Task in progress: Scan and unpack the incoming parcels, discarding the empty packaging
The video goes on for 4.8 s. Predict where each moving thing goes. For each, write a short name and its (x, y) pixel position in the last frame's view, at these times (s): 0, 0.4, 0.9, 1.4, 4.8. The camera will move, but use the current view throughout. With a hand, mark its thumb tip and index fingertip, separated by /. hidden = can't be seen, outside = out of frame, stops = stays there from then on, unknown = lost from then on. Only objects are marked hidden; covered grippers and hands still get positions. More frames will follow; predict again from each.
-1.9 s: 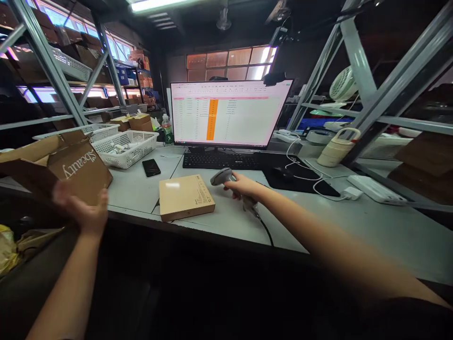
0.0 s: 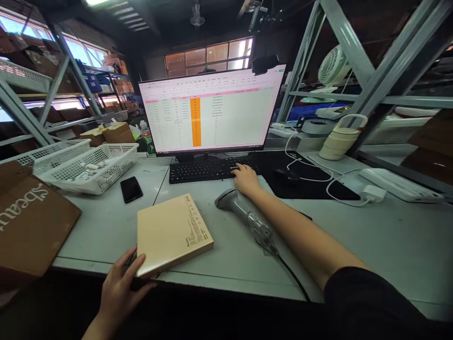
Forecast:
flat cream product box: (172, 233) (172, 230) (167, 253) (180, 237) hidden
left hand: (148, 274)/(143, 255) (147, 272)/(142, 255) (143, 319)/(129, 328) (167, 253)/(148, 221) unknown
right hand: (237, 176)/(230, 172) (205, 218)/(200, 194) (211, 256)/(204, 241) (210, 300)/(203, 249) (281, 175)/(280, 170)

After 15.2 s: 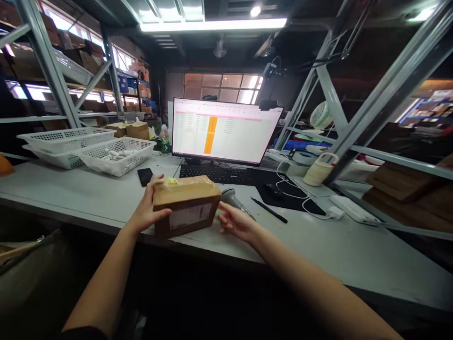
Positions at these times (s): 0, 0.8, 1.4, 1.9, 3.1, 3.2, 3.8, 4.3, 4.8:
grey barcode scanner: (234, 200) (252, 236) (250, 227) (258, 216) stops
black utility knife: (270, 211) (270, 211) (270, 211) (270, 211) hidden hidden (283, 199) (263, 221) (242, 228)
taped brown parcel with shipping label: (186, 206) (191, 203) (190, 202) (191, 204) (193, 205) (191, 206) (199, 211) stops
strip of clear tape with yellow sticker: (172, 181) (173, 178) (176, 178) (184, 174) (183, 176) (182, 176) (195, 178) stops
left hand: (169, 208)/(161, 181) (173, 201)/(163, 183) (169, 196)/(165, 179) (166, 182)/(169, 174) (164, 183)/(167, 176) (164, 183)/(167, 176) (178, 205)/(173, 185) (206, 217)/(209, 194) (205, 216)/(210, 197)
right hand: (219, 202)/(215, 204) (256, 254)/(244, 216) (256, 243)/(246, 205) (255, 193)/(253, 188) (246, 180)/(243, 174) (253, 189)/(251, 181) (276, 204)/(272, 197) (252, 230)/(237, 214) (235, 234)/(231, 235)

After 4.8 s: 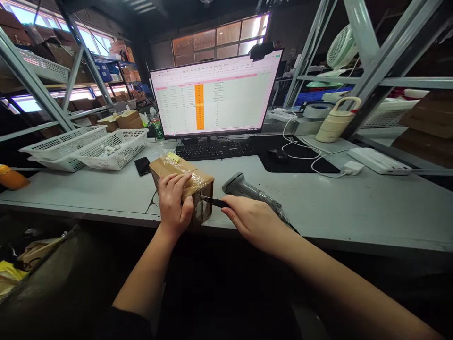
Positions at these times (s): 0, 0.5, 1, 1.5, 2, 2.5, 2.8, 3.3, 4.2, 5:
black utility knife: (216, 202) (211, 196) (226, 195) (229, 187) (231, 213) (218, 194) (174, 190) hidden hidden hidden
taped brown parcel with shipping label: (183, 189) (183, 188) (186, 188) (186, 186) (190, 186) (184, 197) (193, 204) (180, 207) (188, 208) (198, 204)
strip of clear tape with yellow sticker: (173, 159) (175, 158) (176, 157) (177, 156) (179, 154) (158, 182) (164, 199) (165, 203) (169, 205) (217, 168)
left hand: (188, 195)/(192, 175) (187, 196)/(191, 177) (186, 193)/(195, 182) (187, 194)/(195, 184) (160, 160)/(159, 152) (151, 205)/(147, 192) (164, 229)/(151, 211) (170, 232)/(153, 214) (175, 232)/(159, 219) (171, 220)/(163, 199)
right hand: (223, 207)/(222, 208) (215, 200)/(214, 195) (229, 199)/(227, 189) (232, 192)/(229, 185) (232, 197)/(224, 209) (230, 180)/(221, 187) (230, 187)/(216, 175) (193, 208)/(189, 210) (197, 211)/(189, 206) (216, 153)/(228, 155)

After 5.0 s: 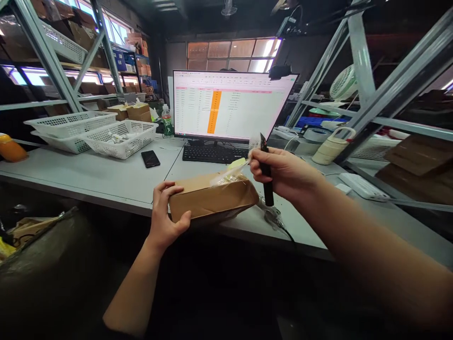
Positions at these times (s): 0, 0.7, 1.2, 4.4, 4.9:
black utility knife: (266, 172) (345, 170) (348, 171) (298, 194) hidden
taped brown parcel with shipping label: (212, 198) (196, 193) (183, 197) (200, 191) (199, 194)
strip of clear tape with yellow sticker: (235, 168) (330, 157) (319, 163) hidden hidden
left hand: (187, 209)/(183, 189) (176, 204)/(171, 187) (183, 185)/(178, 171) unknown
right hand: (243, 154)/(250, 158) (339, 139)/(349, 159) (318, 154)/(316, 147) (282, 191)/(292, 188) (214, 185)/(210, 168)

